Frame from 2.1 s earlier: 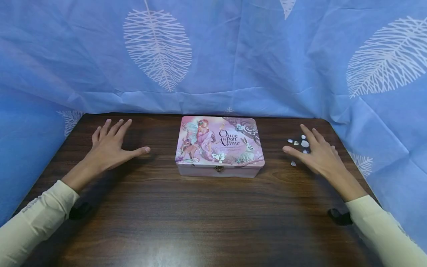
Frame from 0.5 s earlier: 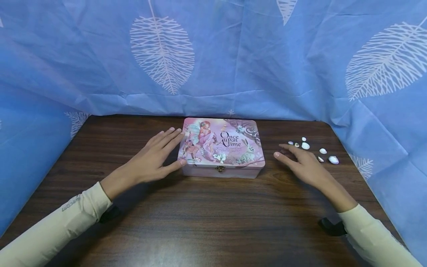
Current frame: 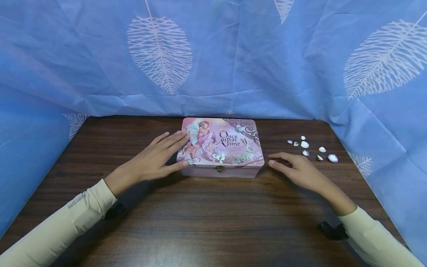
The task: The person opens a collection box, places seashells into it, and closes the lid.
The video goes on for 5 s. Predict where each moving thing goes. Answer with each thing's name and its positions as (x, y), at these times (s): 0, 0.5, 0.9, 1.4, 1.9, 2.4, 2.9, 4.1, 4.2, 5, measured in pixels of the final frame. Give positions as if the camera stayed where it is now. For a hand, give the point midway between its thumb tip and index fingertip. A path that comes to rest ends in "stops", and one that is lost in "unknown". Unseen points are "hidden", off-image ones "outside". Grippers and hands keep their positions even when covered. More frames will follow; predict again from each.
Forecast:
right hand: (273, 158) (267, 171) (264, 176) (252, 179) (242, 179) (234, 179) (231, 180) (249, 173) (255, 171) (271, 150)

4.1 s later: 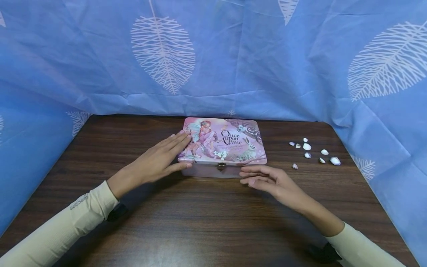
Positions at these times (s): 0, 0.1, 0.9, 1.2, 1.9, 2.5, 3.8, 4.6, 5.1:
left hand: (195, 151) (195, 151) (195, 146) (193, 144) (191, 135) (188, 124) (181, 111) (184, 101) (186, 102)
right hand: (250, 174) (256, 172) (273, 151) (271, 148) (271, 143) (273, 132) (277, 113) (275, 110) (272, 111)

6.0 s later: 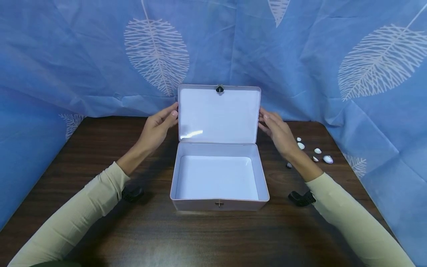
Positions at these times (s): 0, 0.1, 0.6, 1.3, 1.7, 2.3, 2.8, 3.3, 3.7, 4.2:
pink hinged tin box: (219, 155) (219, 156) (219, 159) stops
left hand: (181, 108) (182, 109) (183, 113) (186, 118) (186, 118) (186, 116) (186, 117) (184, 122) (184, 129) (188, 138)
right hand: (266, 110) (266, 111) (265, 116) (261, 123) (260, 123) (260, 120) (261, 120) (269, 124) (279, 128) (290, 131)

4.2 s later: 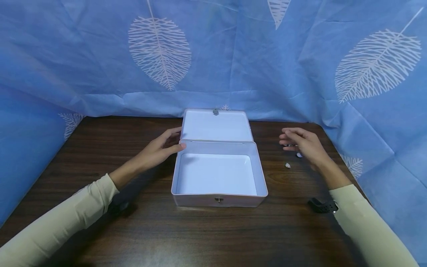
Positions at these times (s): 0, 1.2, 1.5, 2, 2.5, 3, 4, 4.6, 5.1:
large white seashell: (325, 160) (325, 160) (325, 160) (325, 160) (325, 160) (325, 160) (325, 155) (322, 146) (311, 140)
left hand: (188, 135) (186, 149) stops
right hand: (289, 130) (313, 138) (319, 141) (329, 145) (328, 153) (328, 159) (327, 157) (324, 147) (315, 142)

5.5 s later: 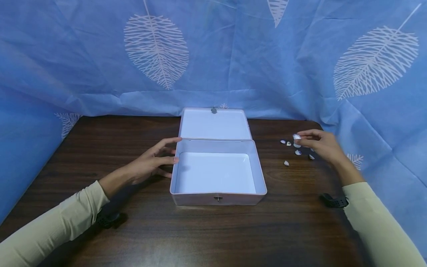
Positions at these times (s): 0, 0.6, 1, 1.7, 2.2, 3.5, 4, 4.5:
large white seashell: (297, 136) (281, 135) (274, 136) (268, 135) (259, 134) (230, 141) (226, 143) (220, 156)
right hand: (301, 137) (286, 135) (278, 137) (273, 137) (263, 135) (235, 144) (230, 145) (234, 145)

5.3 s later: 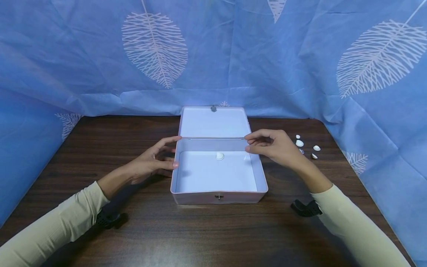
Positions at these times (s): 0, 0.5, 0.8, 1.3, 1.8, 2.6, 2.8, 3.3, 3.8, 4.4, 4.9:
small white seashell: (289, 163) (289, 163) (289, 163) (289, 163) (289, 163) (289, 163) (289, 163) (289, 163) (289, 160) (284, 152) (277, 149)
right hand: (251, 144) (263, 144) (273, 144) (287, 146) (295, 147) (297, 160) (295, 161) (293, 163) (294, 162) (288, 153) (281, 150)

